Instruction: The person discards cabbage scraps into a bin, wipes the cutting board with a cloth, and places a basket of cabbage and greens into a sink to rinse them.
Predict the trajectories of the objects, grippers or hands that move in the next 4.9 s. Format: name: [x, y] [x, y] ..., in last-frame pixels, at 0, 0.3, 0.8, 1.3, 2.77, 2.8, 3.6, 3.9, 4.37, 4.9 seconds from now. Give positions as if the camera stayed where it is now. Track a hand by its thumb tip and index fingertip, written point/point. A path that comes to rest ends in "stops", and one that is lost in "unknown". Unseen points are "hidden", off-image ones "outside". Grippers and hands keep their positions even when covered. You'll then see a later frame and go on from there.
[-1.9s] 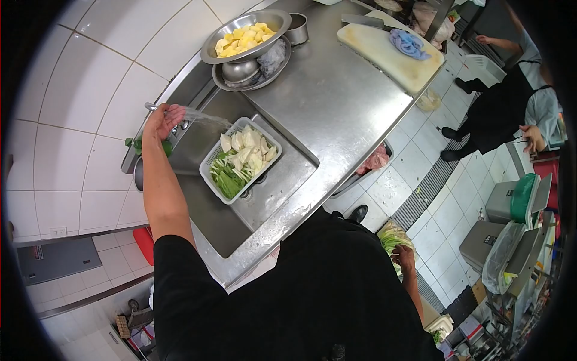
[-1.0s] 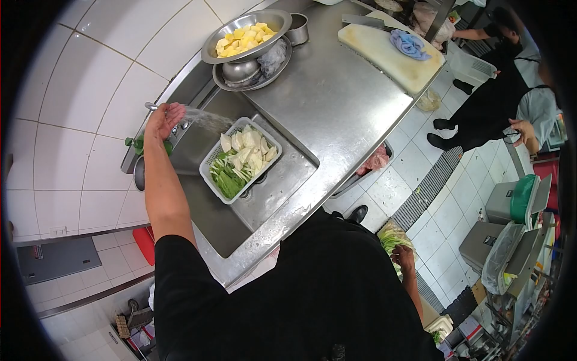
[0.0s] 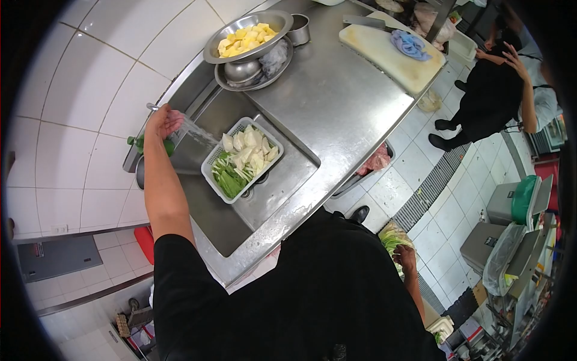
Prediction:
curved chrome faucet spout: [151, 106] [152, 107] [152, 107] [152, 107] [151, 107] [152, 107] [147, 113] [144, 115] stops
left hand: [171, 108]/[176, 113] [171, 108]/[175, 113] [171, 108]/[176, 111] [169, 106]/[177, 110] [170, 107]/[174, 112] [170, 108]/[174, 112] [147, 137]/[148, 140] [142, 138]/[145, 139] stops

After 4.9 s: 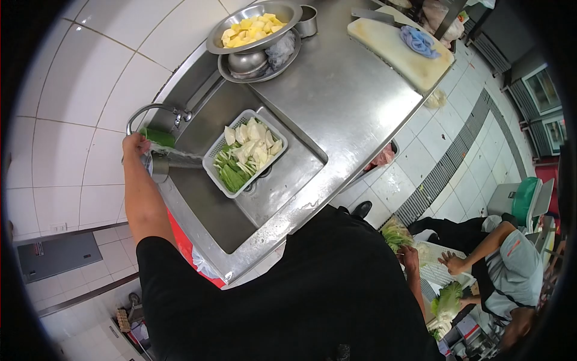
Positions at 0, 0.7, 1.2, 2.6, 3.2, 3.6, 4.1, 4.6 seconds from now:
left hand: [141, 137]/[143, 137] [143, 134]/[147, 135] [143, 133]/[147, 135] [145, 133]/[147, 136] [150, 127]/[154, 132] [157, 121]/[160, 127] [160, 117]/[163, 122] [164, 107]/[171, 109]

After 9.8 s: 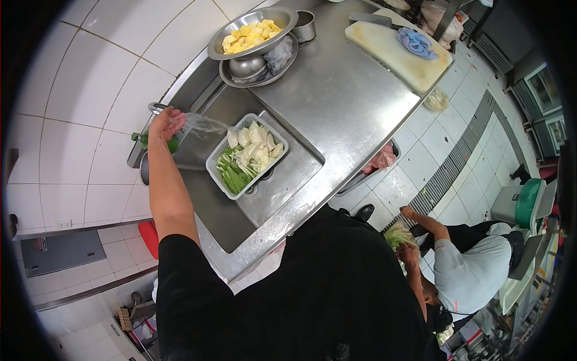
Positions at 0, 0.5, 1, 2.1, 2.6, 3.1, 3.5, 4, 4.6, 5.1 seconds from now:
left hand: [172, 107]/[178, 112] [168, 112]/[172, 114] [167, 114]/[170, 116] [167, 118]/[170, 122] [169, 117]/[172, 120] [171, 107]/[177, 107] [172, 104]/[178, 104] [174, 101]/[180, 103] [174, 104]/[180, 109] [170, 112]/[173, 120]

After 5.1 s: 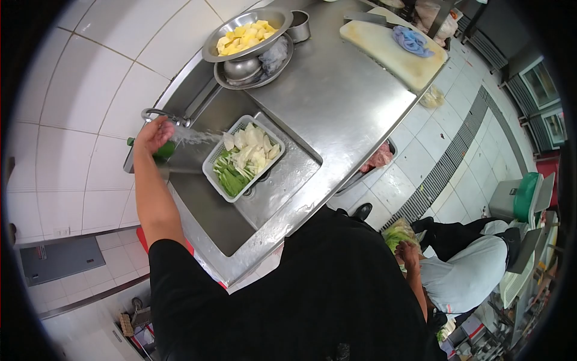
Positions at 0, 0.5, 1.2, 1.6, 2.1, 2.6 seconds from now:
left hand: [165, 116]/[168, 124] [154, 131]/[157, 138] [150, 134]/[155, 135] [166, 112]/[165, 120] [171, 115]/[170, 125] [173, 141]/[177, 142]
right hand: [402, 241]/[399, 244] [404, 243]/[400, 244] [402, 241]/[399, 244] [351, 182]/[349, 189] [194, 139]/[196, 142] [162, 128]/[171, 134]

